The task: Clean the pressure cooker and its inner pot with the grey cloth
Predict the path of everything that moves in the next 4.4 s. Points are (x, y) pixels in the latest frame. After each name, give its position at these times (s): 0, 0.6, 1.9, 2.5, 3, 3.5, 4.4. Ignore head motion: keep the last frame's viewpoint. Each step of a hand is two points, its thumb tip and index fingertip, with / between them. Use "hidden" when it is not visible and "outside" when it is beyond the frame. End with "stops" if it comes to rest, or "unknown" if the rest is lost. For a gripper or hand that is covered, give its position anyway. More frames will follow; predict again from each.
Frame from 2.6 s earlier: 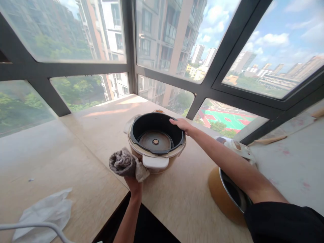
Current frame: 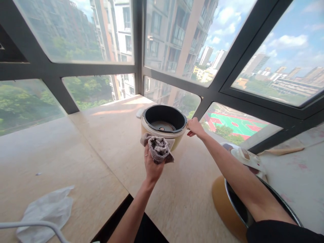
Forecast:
yellow pressure cooker body: (164, 127) (166, 128) (155, 141) (154, 137) stops
grey patterned cloth: (158, 149) (136, 129) (125, 116) (166, 161) (204, 202) (223, 203) (210, 185)
black-lined inner pot: (246, 208) (246, 208) (246, 208) (246, 208) (246, 208) (314, 234) (278, 211)
left hand: (164, 155)/(153, 142) (136, 129)/(134, 127) (122, 106)/(122, 106) unknown
right hand: (187, 120)/(190, 121) (188, 121)/(190, 124) (180, 149)/(184, 145) (255, 236)/(232, 210) outside outside/(291, 232) outside/(289, 241)

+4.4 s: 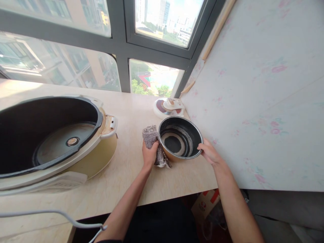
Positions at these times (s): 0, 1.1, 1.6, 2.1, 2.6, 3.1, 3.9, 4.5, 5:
grey patterned cloth: (153, 144) (155, 153) (161, 170) (159, 163) (156, 148) (157, 146) (158, 159) (156, 151) (159, 146)
black-lined inner pot: (180, 139) (187, 152) (187, 152) (185, 150) (184, 149) (187, 151) (189, 152) (188, 154) (190, 158)
left hand: (157, 141)/(152, 137) (158, 149)/(152, 145) (171, 171)/(153, 166) (165, 164)/(153, 155) (158, 145)/(154, 139) (159, 143)/(158, 139) (164, 163)/(155, 154) (159, 152)/(154, 145) (162, 143)/(160, 136)
right hand: (198, 148)/(196, 142) (197, 139)/(186, 131) (196, 138)/(186, 130) (196, 138)/(190, 132) (196, 138)/(191, 133) (191, 136)/(189, 133) (202, 158)/(204, 148) (205, 159)/(202, 145) (200, 147)/(195, 139)

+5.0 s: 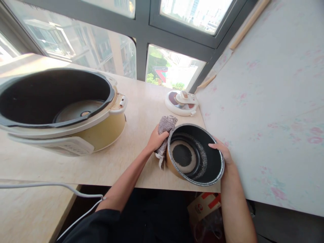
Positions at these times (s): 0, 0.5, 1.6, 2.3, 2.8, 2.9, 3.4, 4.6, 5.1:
grey patterned cloth: (165, 136) (160, 141) (167, 136) (165, 134) (162, 156) (165, 165) (161, 165) (176, 155) (173, 156)
black-lined inner pot: (194, 155) (196, 155) (197, 148) (195, 148) (194, 149) (194, 149) (186, 147) (203, 156) (203, 156)
left hand: (167, 133)/(167, 126) (163, 137)/(161, 134) (170, 131)/(168, 126) (168, 130)/(166, 127) (164, 145)/(161, 139) (164, 152)/(160, 145) (162, 157)/(154, 151) (167, 138)/(172, 136) (169, 142)/(170, 131)
right hand: (209, 144)/(204, 135) (227, 144)/(221, 144) (213, 142)/(208, 128) (209, 137)/(203, 126) (208, 137)/(204, 125) (208, 137)/(205, 125) (206, 142)/(202, 132) (194, 145)/(191, 130) (201, 145)/(180, 143)

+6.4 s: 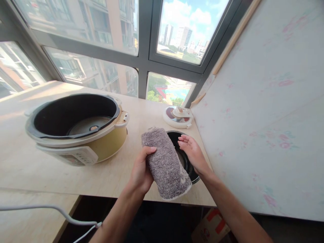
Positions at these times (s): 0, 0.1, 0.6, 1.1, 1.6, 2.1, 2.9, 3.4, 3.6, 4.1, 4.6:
grey patterned cloth: (168, 160) (167, 159) (178, 160) (186, 150) (170, 156) (166, 166) (170, 167) (167, 161) (163, 163) (168, 156) (182, 153)
black-lined inner pot: (186, 161) (186, 161) (186, 161) (186, 161) (179, 156) (179, 154) (182, 157) (181, 158) (180, 158) (180, 159) (178, 160)
right hand: (178, 142)/(180, 137) (181, 143)/(180, 136) (178, 161)/(171, 152) (182, 150)/(181, 136) (164, 152)/(168, 144) (174, 172)/(166, 164) (170, 174)/(161, 157) (162, 157)/(159, 143) (165, 170)/(154, 156) (163, 151)/(161, 137) (179, 144)/(182, 134)

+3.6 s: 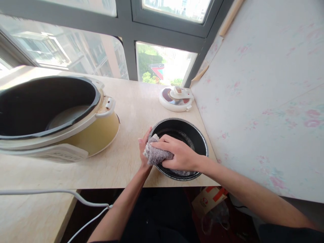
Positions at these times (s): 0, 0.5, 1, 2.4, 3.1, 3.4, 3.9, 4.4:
grey patterned cloth: (159, 153) (165, 145) (181, 140) (162, 140) (169, 137) (160, 147) (180, 165) (162, 155)
left hand: (139, 136)/(152, 127) (144, 136)/(153, 129) (156, 132)/(154, 121) (156, 135)/(159, 123) stops
right hand: (163, 161)/(149, 147) (159, 139)/(156, 125) (177, 130)/(181, 118) (163, 139)/(165, 130) (171, 134)/(171, 127) (163, 150)/(157, 140) (186, 161)/(172, 169) (169, 159)/(155, 145)

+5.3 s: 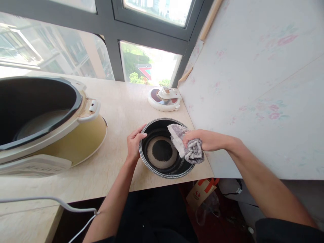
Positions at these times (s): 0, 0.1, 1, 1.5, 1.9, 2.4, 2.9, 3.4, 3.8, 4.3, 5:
grey patterned cloth: (186, 144) (185, 141) (160, 146) (166, 153) (156, 151) (166, 144) (177, 152) (161, 161) (180, 161) (163, 147) (154, 139)
right hand: (198, 147)/(186, 151) (198, 143)/(184, 146) (169, 148)/(161, 141) (165, 160)/(163, 150) (148, 154)/(152, 147) (164, 138)/(165, 134) (173, 147)/(172, 142) (153, 164)/(150, 160) (180, 151)/(171, 150) (160, 137)/(157, 141) (159, 135)/(152, 132)

